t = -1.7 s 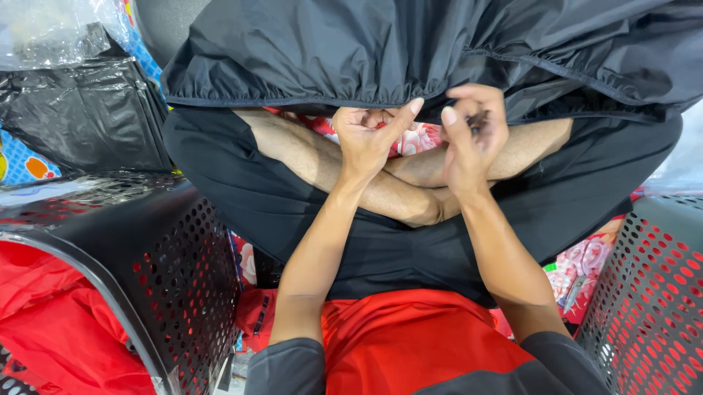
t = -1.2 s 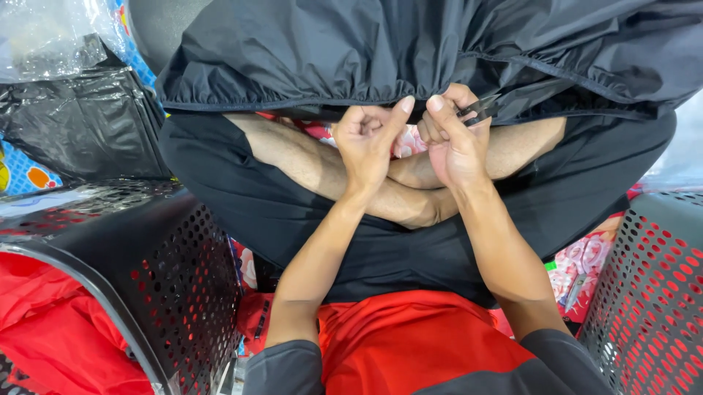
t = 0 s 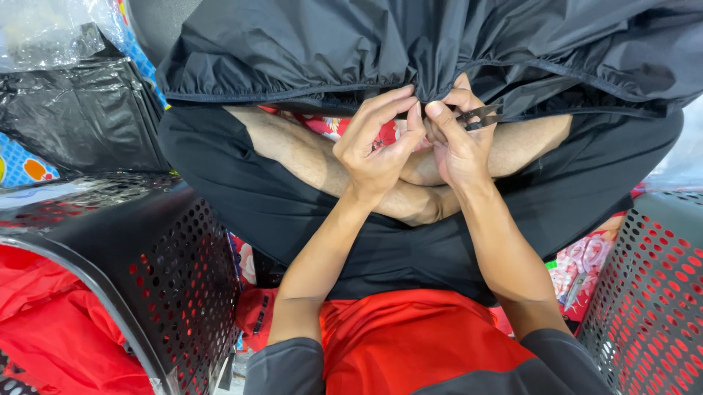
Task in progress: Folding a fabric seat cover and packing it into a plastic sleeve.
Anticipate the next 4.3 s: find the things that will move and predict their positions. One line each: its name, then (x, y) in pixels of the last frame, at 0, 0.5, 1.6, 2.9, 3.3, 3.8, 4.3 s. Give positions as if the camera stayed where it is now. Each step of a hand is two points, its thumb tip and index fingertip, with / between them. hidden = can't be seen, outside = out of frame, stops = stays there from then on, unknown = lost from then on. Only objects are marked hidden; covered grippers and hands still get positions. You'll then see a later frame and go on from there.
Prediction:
small black thread snips: (475, 117) (474, 116) (425, 120) stops
right hand: (433, 104)/(431, 94) (432, 103)/(430, 97) (426, 128)/(427, 108) (424, 120)/(428, 107) (424, 123)/(427, 107) (425, 121)/(429, 113) (428, 122)/(431, 108)

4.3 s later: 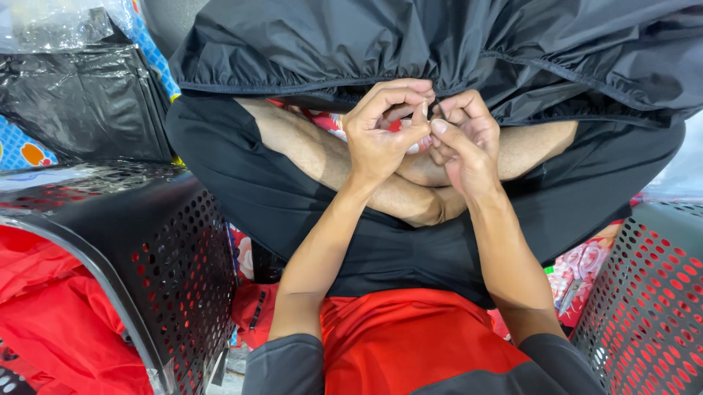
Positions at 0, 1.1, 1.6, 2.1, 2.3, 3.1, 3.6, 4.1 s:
small black thread snips: (437, 115) (441, 120) (436, 120) (435, 116) (435, 115) (437, 115) (438, 111) (468, 110)
right hand: (439, 121)/(442, 107) (453, 118)/(455, 101) (444, 118)/(437, 106) (443, 112)/(434, 105) (444, 111)/(435, 106) (443, 110)/(437, 106) (445, 108)/(441, 108) (457, 106)/(458, 94)

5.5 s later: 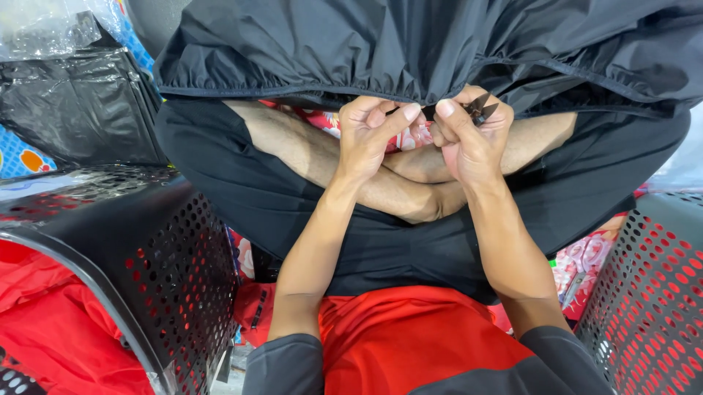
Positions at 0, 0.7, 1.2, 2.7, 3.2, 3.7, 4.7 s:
small black thread snips: (475, 112) (477, 112) (455, 115) (437, 112) (436, 112) (436, 112) (457, 114)
right hand: (444, 107)/(445, 100) (444, 108)/(445, 99) (444, 120)/(453, 93) (432, 114)/(437, 98) (430, 113)/(435, 97) (428, 115)/(434, 97) (454, 113)/(457, 100)

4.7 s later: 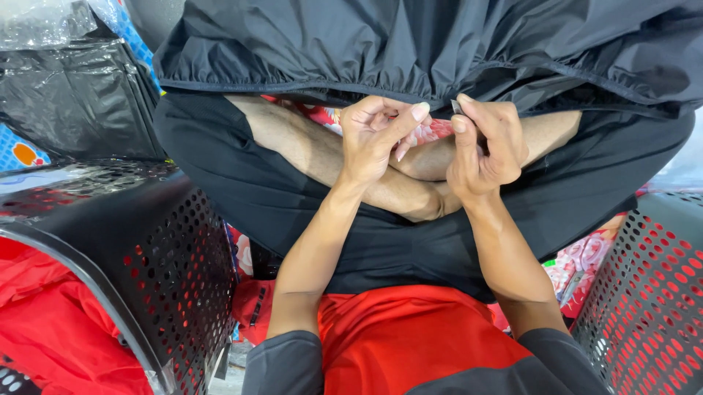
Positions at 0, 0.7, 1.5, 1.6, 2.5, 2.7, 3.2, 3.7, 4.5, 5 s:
dark grey fabric seat cover: (433, 49) (436, 49) (436, 48) (435, 49) (438, 43) (440, 44) (448, 43) (448, 43) (443, 44) (442, 42)
small black thread snips: (461, 113) (447, 113) (449, 113) (450, 113) (472, 118) (472, 123) (486, 108) (479, 108) (480, 108) (432, 121)
left hand: (418, 113)/(417, 110) (421, 113)/(418, 107) (422, 113)/(421, 107) (423, 111)/(421, 105) (411, 95)/(418, 79) (409, 93)/(414, 87) (418, 106)/(405, 121) (427, 99)/(417, 91) (416, 95)/(414, 95) (416, 96)/(413, 93)
right hand: (458, 112)/(462, 99) (441, 114)/(447, 99) (448, 112)/(451, 101) (447, 111)/(449, 97) (474, 120)/(472, 96) (441, 117)/(448, 100) (443, 93)/(448, 89) (439, 96)/(440, 90) (437, 95)/(438, 90) (444, 125)/(428, 114)

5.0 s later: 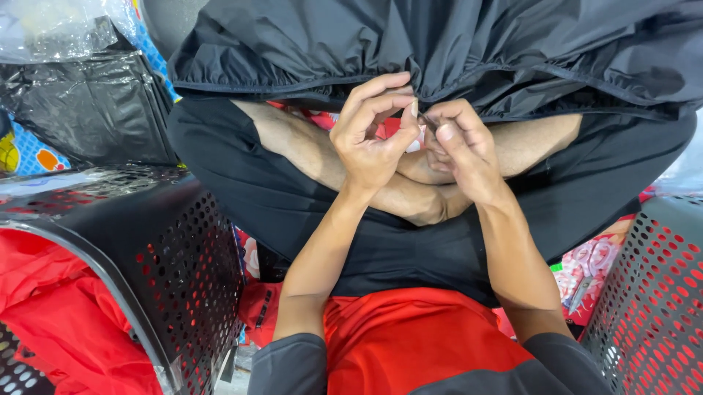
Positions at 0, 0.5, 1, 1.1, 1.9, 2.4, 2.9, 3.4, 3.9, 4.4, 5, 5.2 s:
small black thread snips: (432, 124) (429, 117) (427, 114) (426, 115) (426, 113) (429, 114) (458, 120) (477, 100) (476, 112) (473, 116) stops
left hand: (415, 100)/(412, 97) (412, 102)/(408, 99) (411, 102)/(406, 101) (414, 105)/(406, 102) (418, 115)/(408, 106) (416, 113)/(406, 104) (418, 111)/(400, 105) (417, 103)/(408, 87) (421, 95)/(420, 90) (415, 95)/(415, 95) (422, 100)/(415, 90) (419, 95)/(417, 95)
right hand: (443, 128)/(428, 118) (440, 125)/(427, 110) (435, 122)/(425, 110) (435, 121)/(426, 110) (434, 118)/(428, 109) (440, 120)/(432, 130) (472, 111)/(455, 105) (444, 97)/(447, 94) (439, 95)/(441, 93) (435, 102)/(438, 97) stops

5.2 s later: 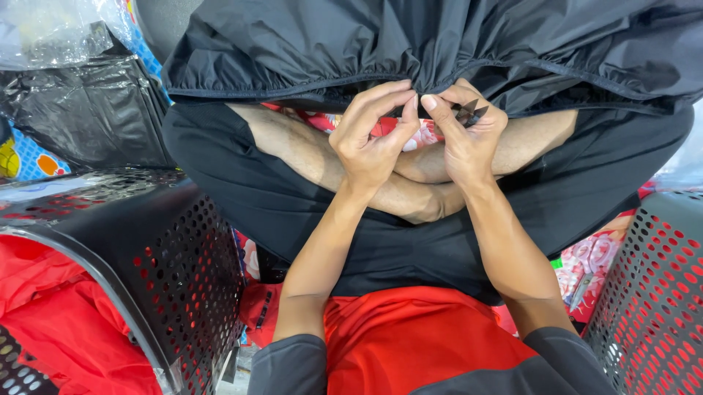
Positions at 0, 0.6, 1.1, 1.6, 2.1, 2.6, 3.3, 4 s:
dark grey fabric seat cover: (435, 48) (438, 47) (439, 48) (438, 49) (436, 50) (431, 48) (429, 46) (420, 47)
small black thread snips: (468, 114) (478, 105) (473, 107) (468, 111) (462, 111) (414, 116) (413, 110) (416, 106)
left hand: (412, 94)/(410, 94) (400, 121)/(393, 139) (416, 98)/(408, 88) (410, 95)/(412, 96) (402, 98)/(403, 100) stops
right hand: (428, 100)/(433, 94) (445, 91)/(446, 91) (437, 94)/(438, 92) (431, 97)/(430, 94) (428, 98)/(429, 95) (423, 120)/(410, 103) (421, 115)/(415, 101) (424, 110)/(420, 101)

